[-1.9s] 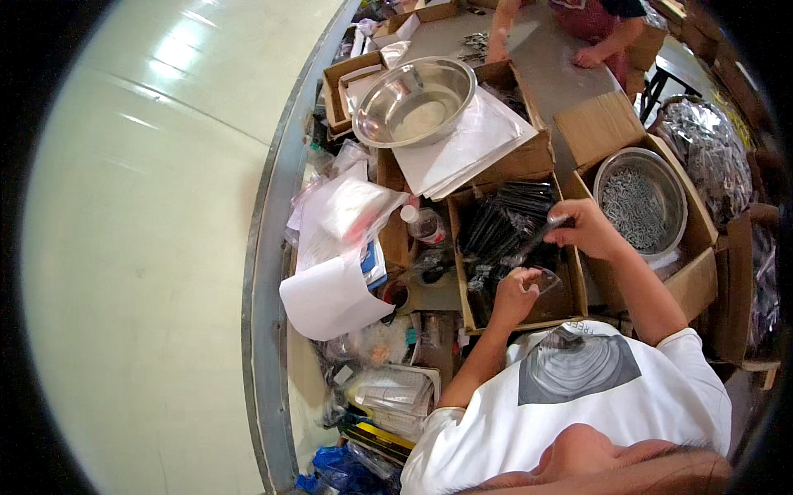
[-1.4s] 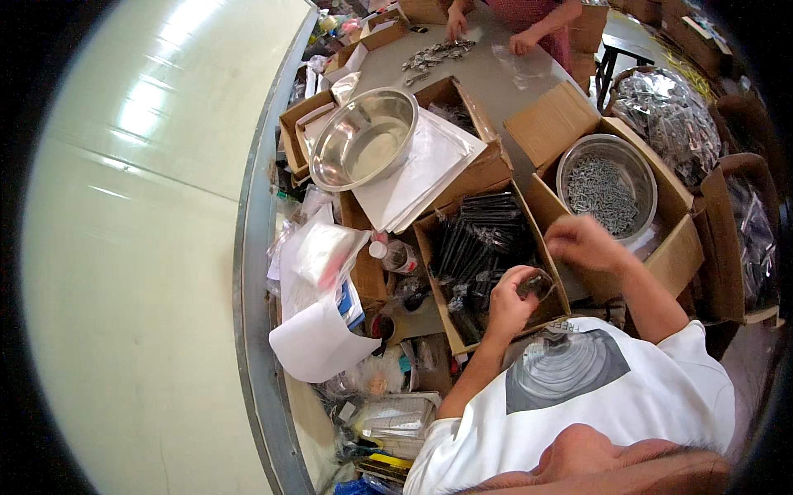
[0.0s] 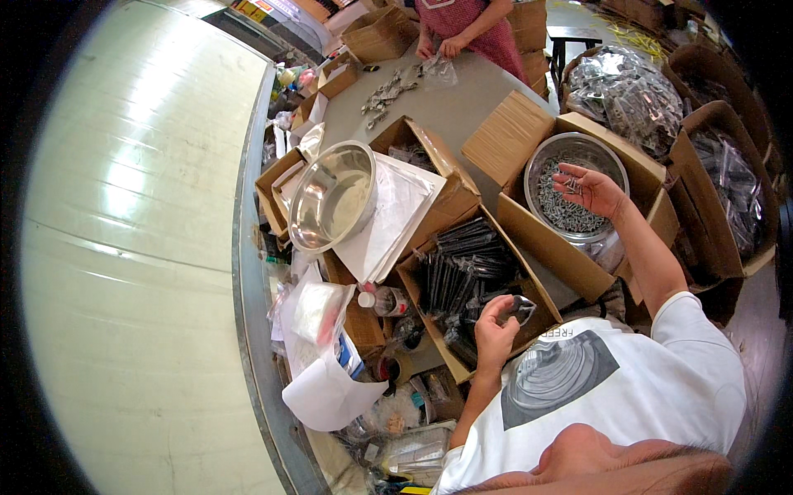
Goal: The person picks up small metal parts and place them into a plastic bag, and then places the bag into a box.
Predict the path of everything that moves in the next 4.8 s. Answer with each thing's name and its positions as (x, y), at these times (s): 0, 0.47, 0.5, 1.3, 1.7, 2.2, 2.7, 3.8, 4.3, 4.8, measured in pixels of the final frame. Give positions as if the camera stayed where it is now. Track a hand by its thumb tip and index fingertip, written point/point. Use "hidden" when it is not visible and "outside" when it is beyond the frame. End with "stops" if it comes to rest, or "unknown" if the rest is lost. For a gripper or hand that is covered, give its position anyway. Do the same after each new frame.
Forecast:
small clear plastic bag: hidden hidden hidden hidden hidden hidden hidden (597, 242) (546, 289) (519, 291)
handful of small screws: (574, 186) (575, 188) (575, 188) (537, 246) hidden hidden hidden hidden hidden hidden
left hand: (511, 319)/(511, 298) (512, 318)/(511, 299) (512, 318)/(511, 299) (516, 315)/(513, 294) (515, 315)/(510, 294) (508, 319)/(510, 310) (504, 317)/(488, 323) (510, 387)/(551, 336) (561, 302)/(530, 267) (529, 304)/(533, 307)
right hand: (579, 181)/(560, 166) (576, 185)/(558, 170) (576, 185)/(558, 170) (537, 227)/(524, 241) (521, 314)/(511, 306) (538, 304)/(536, 294) (550, 300)/(551, 294) (598, 238)/(597, 236) (561, 265)/(548, 257) (542, 287)/(533, 276)

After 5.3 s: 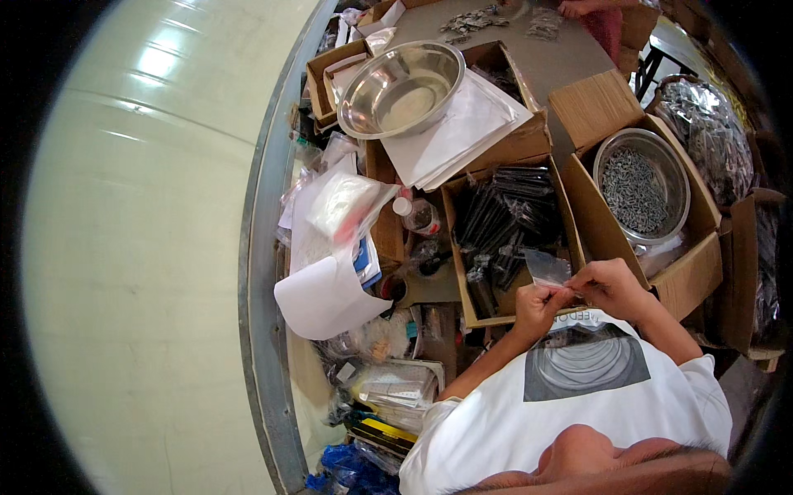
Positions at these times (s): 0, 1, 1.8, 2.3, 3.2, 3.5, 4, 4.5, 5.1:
small clear plastic bag: (546, 270) (505, 303) (532, 279) (520, 274) (515, 280) (513, 278) (511, 290) stops
left hand: (570, 290)/(568, 294) (484, 301)/(497, 295) (528, 285)/(523, 262) (514, 280)/(513, 258) (510, 287)/(506, 267) (509, 286)/(505, 265) (507, 297)/(503, 278) (507, 298)/(502, 277) (510, 292)/(505, 273)
right hand: (579, 295)/(577, 285) (543, 257)/(539, 250) (547, 273)/(540, 268) (563, 245)/(560, 240) (566, 246)/(565, 241) (560, 249)/(559, 246) (560, 233)/(559, 230) (552, 232)/(541, 236) (553, 237)/(532, 235)

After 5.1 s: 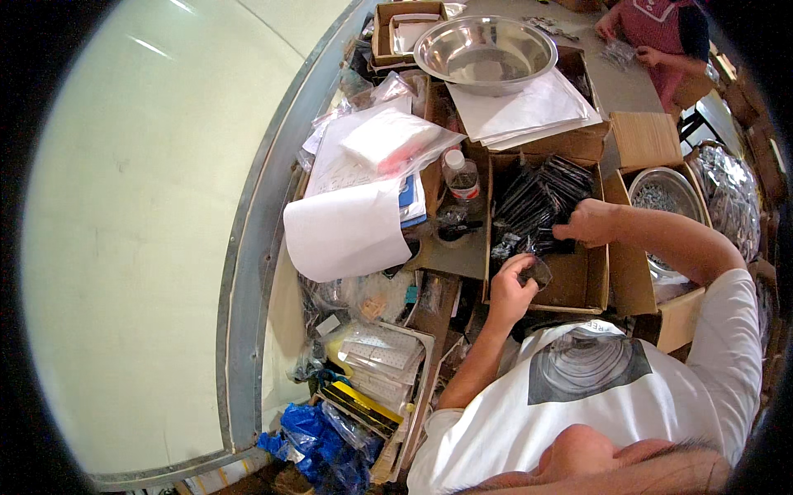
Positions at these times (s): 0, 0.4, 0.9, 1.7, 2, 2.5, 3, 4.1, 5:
small clear plastic bag: (537, 273) (551, 265) (572, 262) (569, 271) (574, 272) (573, 273) (578, 274) (608, 282) (749, 285)
wrapped black metal bar: (556, 238) (576, 244) hidden hidden hidden hidden hidden hidden hidden
handful of small screws: hidden hidden hidden (670, 226) (672, 228) (667, 225) (639, 237) hidden hidden
left hand: (531, 279)/(530, 259) (550, 272)/(549, 251) (565, 267)/(569, 244) (560, 273)/(567, 249) (566, 277)/(573, 254) (566, 278)/(572, 255) (571, 276)/(578, 255) (585, 278)/(590, 271) (605, 282)/(605, 272)
right hand: (581, 239)/(562, 231) (583, 241)/(578, 209) (638, 205)/(641, 190) (681, 225)/(673, 210) (678, 230)/(674, 209) (674, 225)/(670, 207) (650, 225)/(636, 219) (609, 291)/(613, 277) (756, 308)/(762, 311)

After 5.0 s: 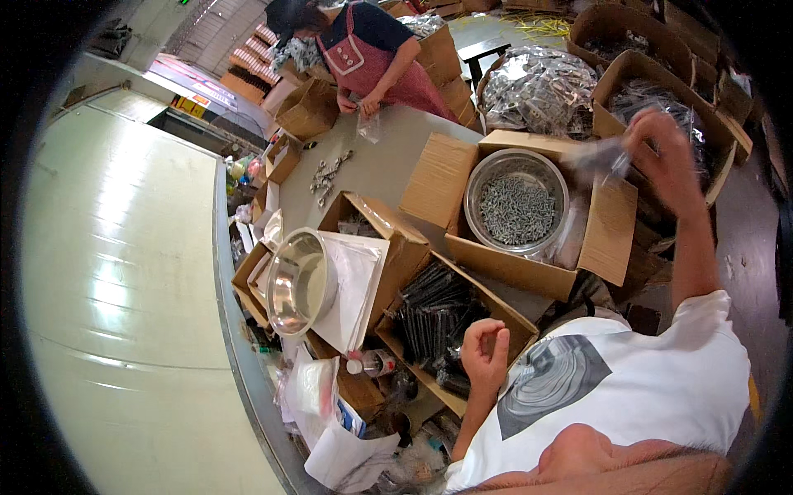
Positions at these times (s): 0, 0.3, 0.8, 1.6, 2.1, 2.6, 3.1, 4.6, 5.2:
small clear plastic bag: hidden hidden (559, 224) (486, 313) (468, 350) (475, 367) (461, 376) (471, 367) (473, 361)
left hand: (503, 331)/(496, 325) (510, 327)/(505, 321) (510, 328)/(504, 322) (505, 334)/(510, 337) (493, 346)/(492, 352) (465, 380)/(468, 374) (450, 391)/(452, 378) (458, 381)/(460, 369) (460, 374)/(464, 362)
right hand: (626, 153)/(632, 146) (587, 215)/(580, 206) (563, 203)/(568, 203) (514, 330)/(502, 316) (503, 346)/(494, 345) (479, 312)/(468, 304) (506, 318)/(501, 312) (469, 303)/(468, 297) (469, 289)/(469, 284)

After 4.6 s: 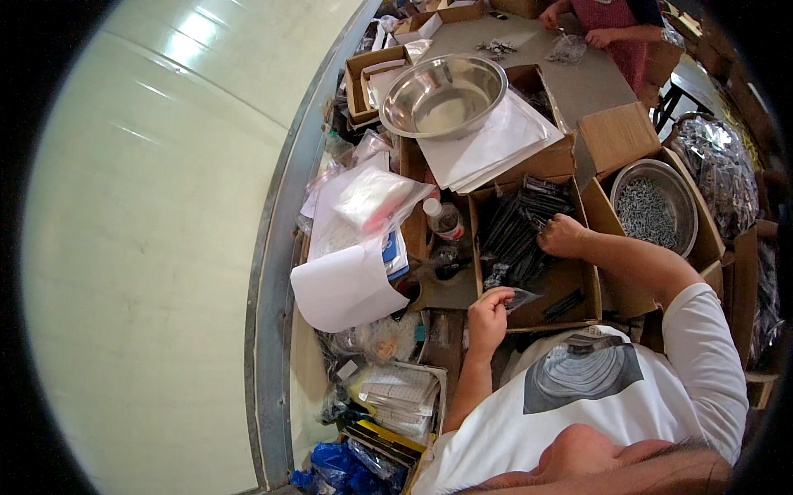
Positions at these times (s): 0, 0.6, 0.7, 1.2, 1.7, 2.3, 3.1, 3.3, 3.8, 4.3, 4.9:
small clear plastic bag: (520, 298) (525, 294) (529, 293) hidden hidden (508, 324) (523, 321) (520, 326) (520, 281) (536, 264) (590, 293)
wrapped black metal bar: hidden hidden hidden hidden hidden (561, 184) hidden hidden hidden (575, 260) hidden
bunch of wrapped black bars: (512, 241) (512, 241) (512, 241) (512, 241) (522, 217) (544, 293) (558, 299) (557, 299) (547, 295) stops
left hand: (499, 301)/(510, 292) (505, 296)/(516, 289) (508, 294)/(520, 287) (532, 289)/(527, 261) (531, 262)/(521, 230) (529, 308)/(522, 290) (553, 306)/(552, 284) (551, 301)/(548, 280) (507, 282)/(505, 276) (516, 289)/(524, 279) (585, 298)/(594, 272)
right hand: (551, 245)/(554, 240) (560, 234)/(564, 232) (564, 239)/(567, 237) (570, 235)/(565, 231) (565, 245)/(563, 242) (555, 198)/(554, 203) (562, 246)/(557, 244) (563, 257)/(560, 254) (549, 251)/(554, 248) (583, 280)/(582, 283) (608, 298)/(610, 277)

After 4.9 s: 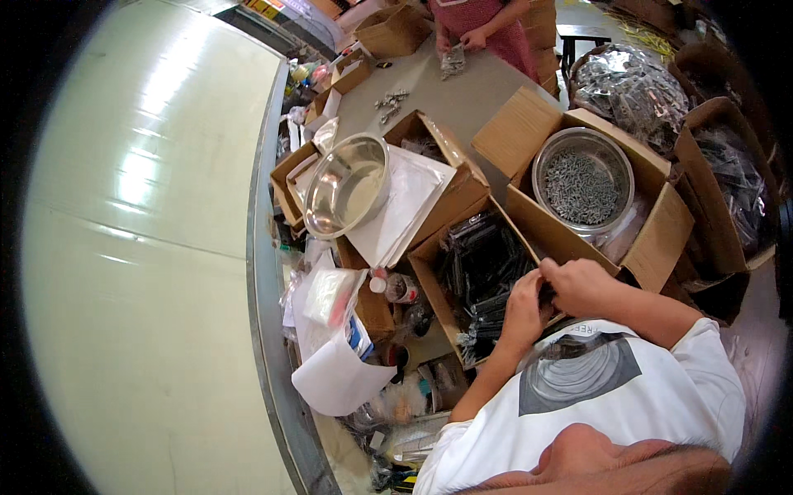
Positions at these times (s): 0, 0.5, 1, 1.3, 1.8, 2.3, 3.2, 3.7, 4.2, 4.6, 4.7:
small clear plastic bag: (545, 293) (539, 278) (541, 267) (559, 265) (580, 272) (576, 266) (565, 265) (564, 267) (573, 270) stops
handful of small screws: hidden hidden (590, 180) (593, 185) (597, 199) (587, 217) (588, 227) (588, 232) hidden hidden hidden
left hand: (542, 300)/(540, 273) (521, 298)/(530, 264) (522, 290)/(529, 257) (539, 288)/(547, 256) (564, 292)/(572, 262) (565, 281)/(570, 250) (559, 281)/(557, 250) (560, 280)/(561, 249) (556, 283)/(556, 273) (566, 272)/(556, 271) (566, 272)/(553, 274)
right hand: (560, 291)/(554, 271) (596, 220)/(592, 202) (596, 175)/(582, 174) (601, 168)/(576, 168) (607, 198)/(578, 182) (591, 206)/(570, 205) (594, 213)/(591, 210) (580, 252)/(571, 240) (588, 264)/(589, 256) (579, 274)/(577, 262) (579, 275)/(577, 263)

